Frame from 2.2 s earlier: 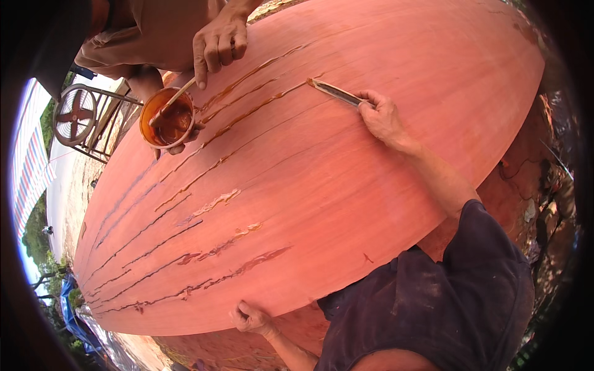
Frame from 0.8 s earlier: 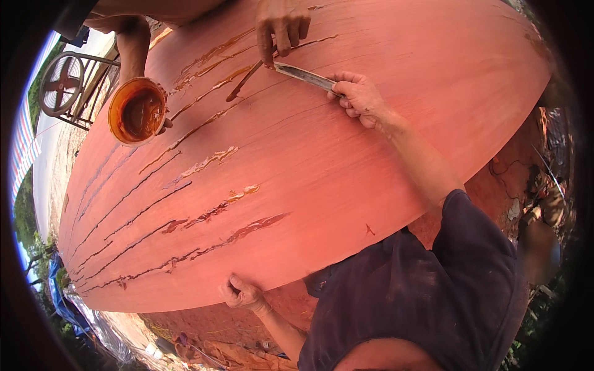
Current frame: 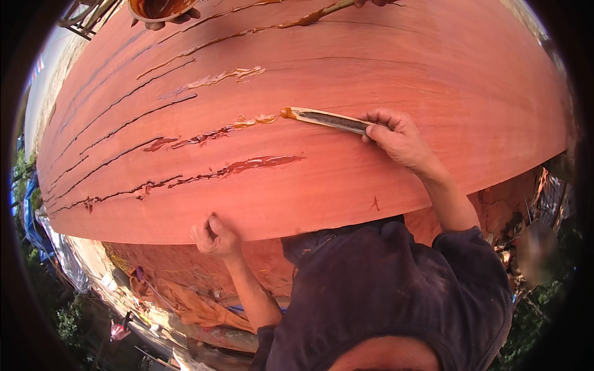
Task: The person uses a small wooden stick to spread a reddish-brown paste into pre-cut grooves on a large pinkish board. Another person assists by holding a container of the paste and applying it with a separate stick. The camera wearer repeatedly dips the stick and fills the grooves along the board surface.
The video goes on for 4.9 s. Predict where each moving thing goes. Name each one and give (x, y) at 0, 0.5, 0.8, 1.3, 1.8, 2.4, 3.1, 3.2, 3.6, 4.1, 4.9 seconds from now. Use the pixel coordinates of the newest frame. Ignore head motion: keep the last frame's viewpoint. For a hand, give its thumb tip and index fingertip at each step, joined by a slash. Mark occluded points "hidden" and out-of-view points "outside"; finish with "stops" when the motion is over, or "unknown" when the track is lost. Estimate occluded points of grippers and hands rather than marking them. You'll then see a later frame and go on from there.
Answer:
flat bamboo spreading stick: (332, 121) (316, 121) (341, 121) (317, 132) (337, 133) (354, 135) (348, 127) (330, 127) (367, 116) (373, 137) (432, 116)
left hand: (211, 215)/(212, 214) (213, 214)/(213, 213) (214, 214)/(213, 213) (212, 213)/(213, 213) (217, 214)/(214, 213) (217, 214)/(214, 212) (219, 214)/(217, 212) (219, 213)/(217, 211) (228, 208)/(222, 209) (225, 215)/(218, 209) outside/(430, 364)
right hand: (368, 126)/(355, 122) (370, 135)/(350, 124) (384, 136)/(369, 126) (358, 152)/(350, 143) (366, 155)/(359, 145) (380, 154)/(374, 146) (382, 147)/(371, 138) (365, 144)/(354, 134) (399, 134)/(390, 124) (403, 165)/(392, 154) (450, 148)/(443, 133)

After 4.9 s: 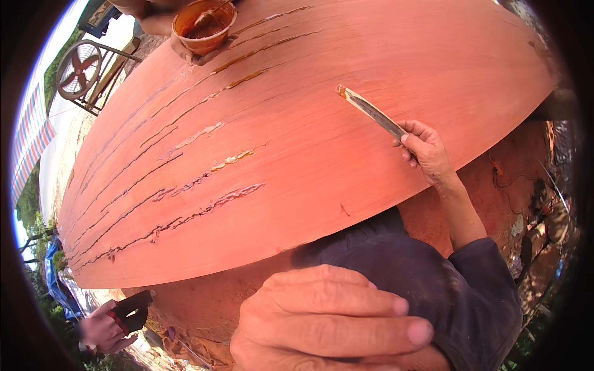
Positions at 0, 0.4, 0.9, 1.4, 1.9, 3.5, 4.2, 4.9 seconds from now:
flat bamboo spreading stick: (374, 113) (350, 135) (314, 146) (285, 168) (308, 138) (305, 86) (319, 83) (281, 97)
left hand: outside/(359, 345) (227, 261)/(238, 259) (226, 248)/(225, 247) (227, 249)/(231, 249) (227, 249)/(232, 248) (222, 248)/(230, 250) (224, 249)/(231, 252) (227, 249)/(233, 251)
right hand: (402, 134)/(393, 125) (382, 145)/(371, 142) (342, 160)/(330, 151) (311, 185)/(303, 173) (331, 163)/(323, 152) (325, 106)/(322, 92) (338, 103)/(336, 90) (303, 115)/(299, 103)

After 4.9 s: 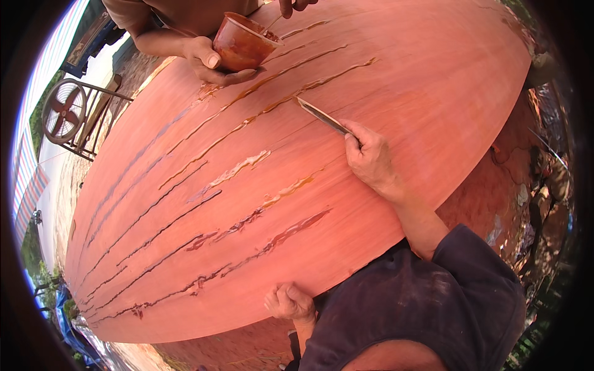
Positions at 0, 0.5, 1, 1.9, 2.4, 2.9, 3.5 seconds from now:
flat bamboo spreading stick: (325, 118) (307, 124) (286, 141) (349, 180) stops
right hand: (351, 133)/(344, 122) (332, 138)/(325, 126) (311, 149)/(301, 141) (380, 191)/(372, 182) (385, 192)/(376, 184) (383, 194)/(378, 186) (389, 195)/(384, 187)

